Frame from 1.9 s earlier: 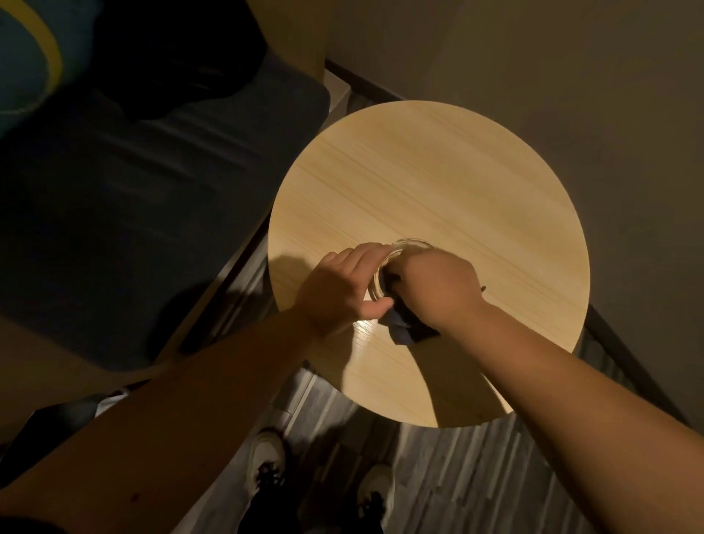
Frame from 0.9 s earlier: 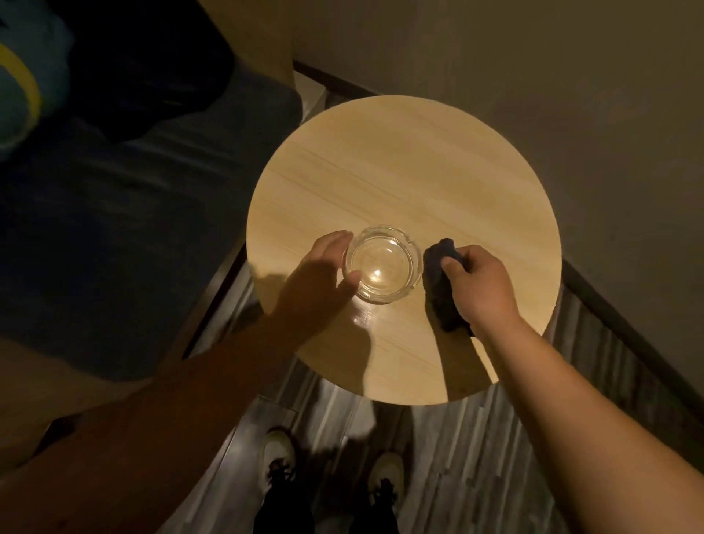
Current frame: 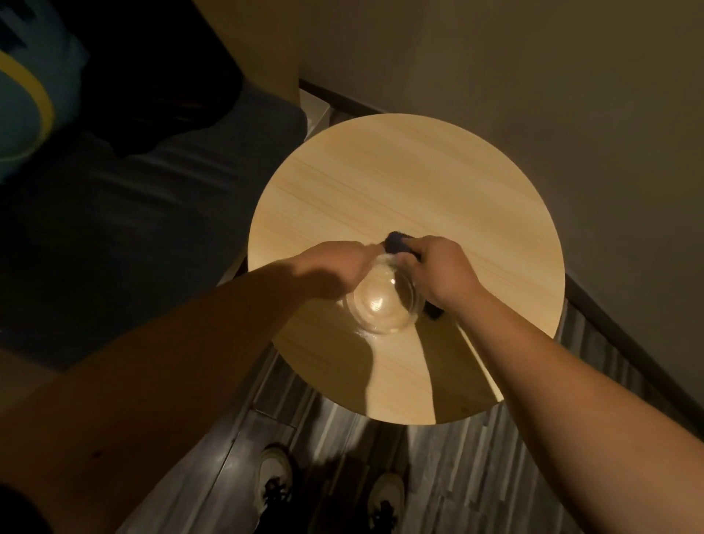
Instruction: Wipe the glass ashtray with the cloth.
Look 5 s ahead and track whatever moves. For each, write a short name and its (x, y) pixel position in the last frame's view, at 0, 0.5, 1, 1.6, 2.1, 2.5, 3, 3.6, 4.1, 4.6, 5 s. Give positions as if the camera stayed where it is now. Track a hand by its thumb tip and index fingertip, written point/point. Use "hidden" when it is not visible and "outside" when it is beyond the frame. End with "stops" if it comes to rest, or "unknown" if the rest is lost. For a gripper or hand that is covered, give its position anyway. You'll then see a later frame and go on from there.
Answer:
clear glass ashtray: (383, 294) (383, 309) (379, 288) (381, 295) (386, 297) (382, 293) (375, 301) (377, 308) (375, 306) (377, 316) (384, 324)
dark blue cloth: (400, 244) (412, 264) (422, 310) (415, 263) (432, 313) (422, 318) (394, 256) (378, 255) (403, 267) (395, 268) (436, 296)
left hand: (374, 260)/(378, 257) (358, 293)/(345, 288) (323, 286)/(324, 295) (355, 305)/(346, 298) (364, 270)/(362, 259) (344, 317)/(334, 310) (358, 264)/(350, 260) (340, 276)/(334, 280) (342, 294)/(336, 295) (354, 288)/(344, 280) (438, 273)/(449, 207)
right hand: (401, 251)/(402, 260) (408, 274)/(412, 269) (411, 267)/(418, 276) (413, 268)/(418, 274) (407, 263)/(413, 272) (411, 266)/(417, 275) (393, 264)/(392, 261) (376, 266)/(374, 255) (398, 273)/(401, 275) (396, 272)/(391, 263) (444, 275)/(443, 252)

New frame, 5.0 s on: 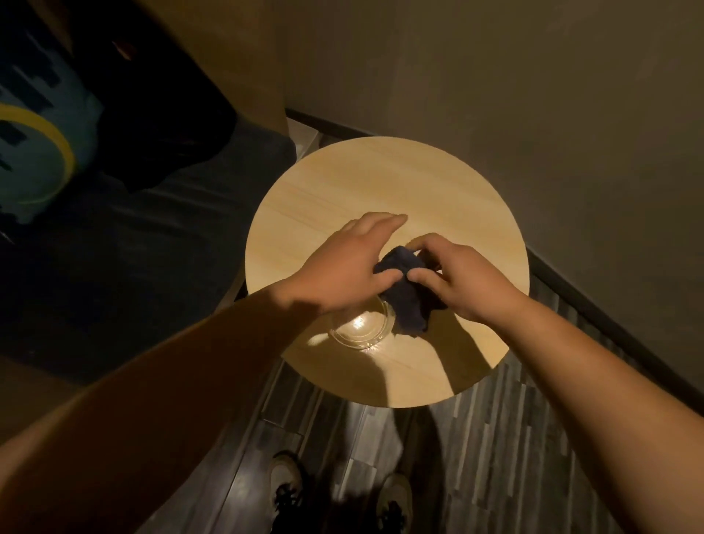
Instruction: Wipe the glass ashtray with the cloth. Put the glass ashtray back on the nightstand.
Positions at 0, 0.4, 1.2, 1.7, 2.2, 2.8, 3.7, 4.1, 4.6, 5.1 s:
clear glass ashtray: (362, 320) (362, 320) (362, 320) (362, 320) (362, 320) (346, 314) hidden hidden hidden outside
dark blue cloth: (408, 291) (462, 311) (454, 321) (449, 320) (456, 322) (456, 322) (456, 322) hidden hidden hidden
left hand: (400, 268)/(405, 213) (459, 277)/(469, 272) (439, 347)/(425, 338) (416, 340)/(413, 321) (341, 349)/(321, 280) (339, 349)/(322, 281) unknown
right hand: (406, 270)/(404, 251) (490, 322)/(484, 303) (483, 364)/(485, 344) (472, 346)/(477, 319) (372, 357)/(392, 294) (360, 350)/(376, 284) outside unknown

